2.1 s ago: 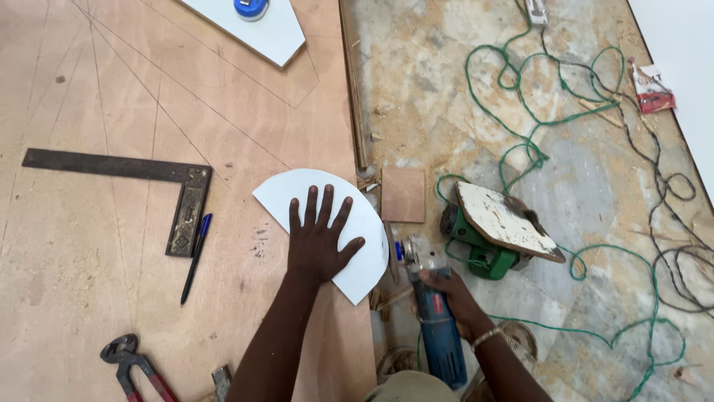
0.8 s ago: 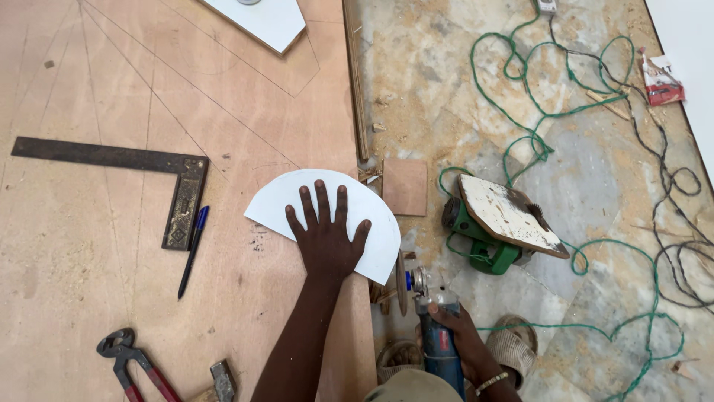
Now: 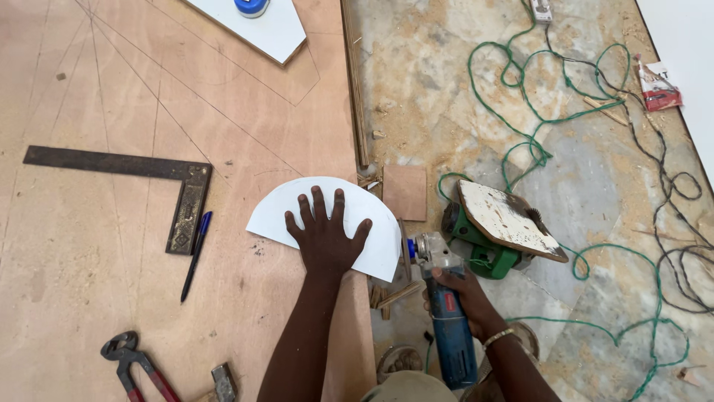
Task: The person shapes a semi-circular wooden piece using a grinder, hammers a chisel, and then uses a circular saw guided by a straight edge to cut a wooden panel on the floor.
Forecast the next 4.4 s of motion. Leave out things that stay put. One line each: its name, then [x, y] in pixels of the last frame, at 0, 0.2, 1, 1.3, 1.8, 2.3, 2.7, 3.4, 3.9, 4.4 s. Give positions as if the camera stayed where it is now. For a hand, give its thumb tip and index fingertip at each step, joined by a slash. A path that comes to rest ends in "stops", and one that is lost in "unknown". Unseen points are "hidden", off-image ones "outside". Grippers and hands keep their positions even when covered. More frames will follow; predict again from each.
blue angle grinder: [445, 301] [442, 306] [438, 303] [436, 323] [441, 361] [459, 324] [456, 329] [433, 272] [427, 293] [424, 285]
left hand: [366, 220]/[337, 191] [366, 222]/[339, 193] [365, 218]/[337, 189] [364, 216]/[335, 189] [362, 217]/[333, 189] [340, 220]/[301, 184] [330, 199]/[308, 158] [363, 189]/[363, 179] [363, 188]/[360, 177] [363, 188]/[357, 179]
right hand: [437, 272]/[434, 277] [433, 275]/[428, 282] [431, 271]/[426, 278] [430, 290]/[422, 298] [434, 327]/[428, 329] [456, 294]/[442, 303] [453, 300]/[442, 309] [428, 241]/[420, 251] [424, 258]/[417, 269] [422, 251]/[418, 260]

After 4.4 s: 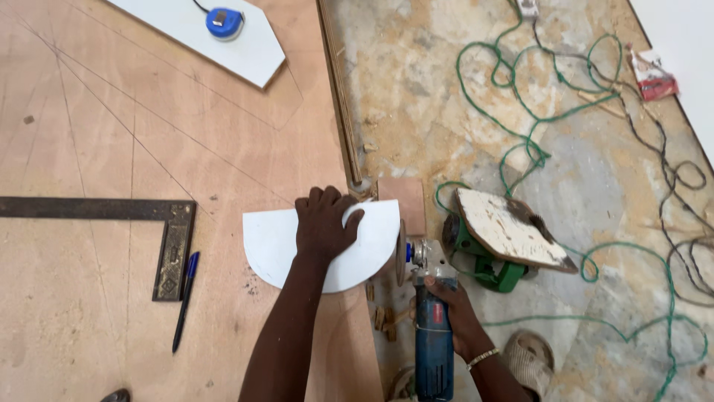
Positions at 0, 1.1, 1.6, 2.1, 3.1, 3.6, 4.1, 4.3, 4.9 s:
white semicircular wooden piece: [322, 242] [322, 239] [321, 241] [322, 242] [320, 244] [319, 245] [320, 247] [318, 250] [321, 263]
blue angle grinder: [433, 314] [444, 325] [445, 311] [438, 303] [418, 324] [422, 315] [415, 344] [418, 312] [429, 313]
left hand: [359, 217]/[353, 207] [356, 210]/[349, 200] [356, 211]/[349, 202] [356, 210]/[349, 202] [342, 202]/[334, 199] [331, 199]/[323, 201] [321, 198]/[313, 201] [319, 200]/[311, 203] [283, 233]/[263, 234]
right hand: [427, 278]/[424, 286] [438, 289]/[436, 290] [433, 279]/[431, 279] [428, 271]/[425, 271] [412, 293]/[413, 285] [416, 287]/[415, 282] [406, 310]/[409, 296] [408, 284]/[409, 275] [418, 284]/[416, 283]

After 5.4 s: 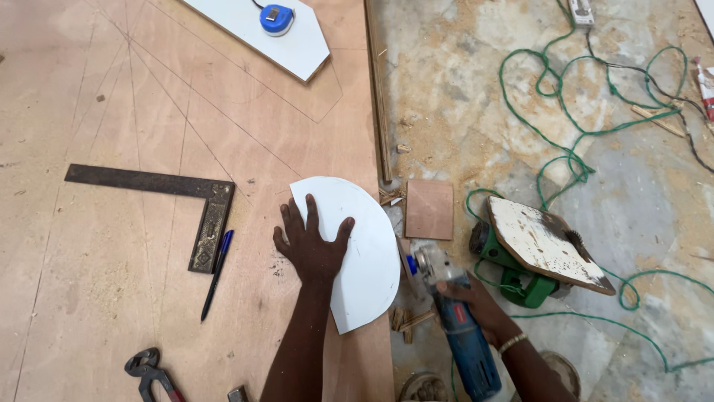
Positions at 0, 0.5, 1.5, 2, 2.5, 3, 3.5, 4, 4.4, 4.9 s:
white semicircular wooden piece: [349, 249] [348, 250] [351, 248] [351, 243] [350, 241] [345, 238] [343, 238] [343, 238] [342, 236] [341, 233]
blue angle grinder: [456, 314] [456, 301] [449, 350] [448, 363] [454, 365] [450, 359] [451, 346] [454, 357] [446, 375] [439, 374]
left hand: [351, 222]/[307, 196] [351, 222]/[308, 197] [345, 220]/[301, 206] [338, 219]/[292, 216] [335, 218]/[289, 217] [328, 219]/[297, 216] [326, 220]/[294, 219] [326, 220]/[292, 220] stops
right hand: [439, 281]/[442, 274] [437, 270]/[439, 261] [441, 318]/[441, 310] [443, 330]/[443, 319] [449, 334]/[447, 320] [447, 329]/[444, 318] [449, 319]/[447, 309] [450, 328]/[448, 314] [442, 342]/[441, 328] [436, 346]/[438, 331]

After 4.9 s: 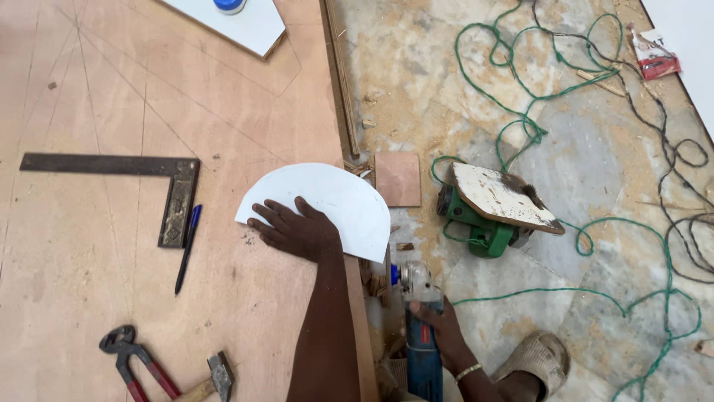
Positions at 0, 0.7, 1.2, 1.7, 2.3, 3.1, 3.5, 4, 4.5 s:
blue angle grinder: [421, 332] [466, 315] [426, 241] [421, 261] [419, 268] [403, 274] [402, 270] [409, 264] [405, 273]
left hand: [297, 199]/[265, 203] [328, 164]/[315, 147] [360, 170]/[355, 168] [361, 169]/[348, 167] [361, 169]/[348, 167] [342, 152]/[331, 156] [339, 151]/[327, 157] stops
right hand: [415, 305]/[417, 294] [463, 291]/[458, 286] [420, 215]/[419, 218] [413, 234]/[417, 233] [413, 237]/[417, 237] [398, 242]/[400, 240] [397, 241]/[399, 239] [402, 233]/[401, 233] [399, 239]/[404, 236]

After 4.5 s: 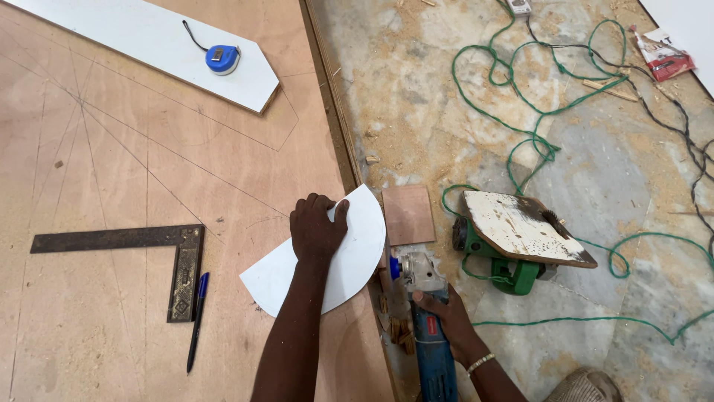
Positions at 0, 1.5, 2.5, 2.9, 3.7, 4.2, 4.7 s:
white semicircular wooden piece: [322, 255] [325, 253] [335, 264] [331, 261] [332, 269] [333, 260] [338, 259]
blue angle grinder: [428, 326] [422, 321] [430, 337] [422, 322] [431, 377] [533, 389] [566, 398]
left hand: [345, 203]/[333, 208] [329, 199]/[318, 208] [322, 236]/[308, 212] [316, 236]/[306, 218] [312, 243]/[299, 226] [341, 295]/[302, 280] [333, 305]/[306, 281]
right hand: [418, 290]/[423, 281] [411, 291]/[414, 281] [416, 305]/[420, 295] [407, 296]/[411, 285] [421, 345]/[419, 337] [545, 374]/[513, 356] [592, 399]/[544, 350]

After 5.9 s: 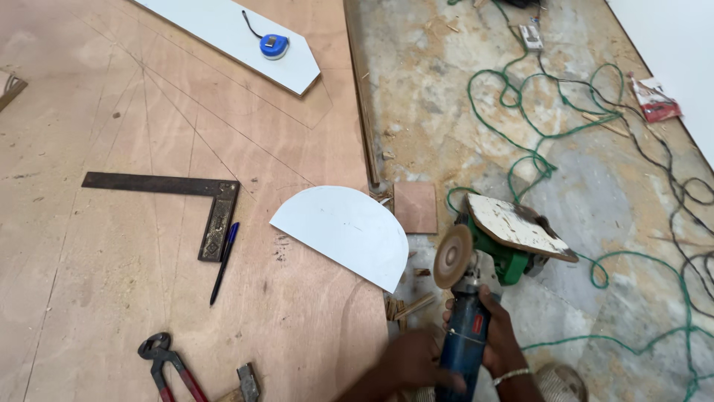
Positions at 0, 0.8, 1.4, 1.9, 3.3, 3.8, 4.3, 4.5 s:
white semicircular wooden piece: [345, 231] [346, 235] [346, 236] [346, 234] [345, 235] [342, 211] stops
blue angle grinder: [467, 320] [449, 326] [445, 322] [443, 320] [457, 365] [646, 358] outside outside
left hand: [453, 377]/[440, 337] [342, 204]/[314, 182] [341, 204]/[314, 182] [341, 203]/[312, 184] [334, 206]/[304, 192] [582, 354]/[548, 327] outside outside
right hand: [491, 284]/[459, 290] [439, 295]/[438, 299] [439, 293]/[440, 295] [438, 290]/[436, 291] [451, 346]/[454, 329] [692, 372]/[668, 336] [618, 401]/[612, 401] outside

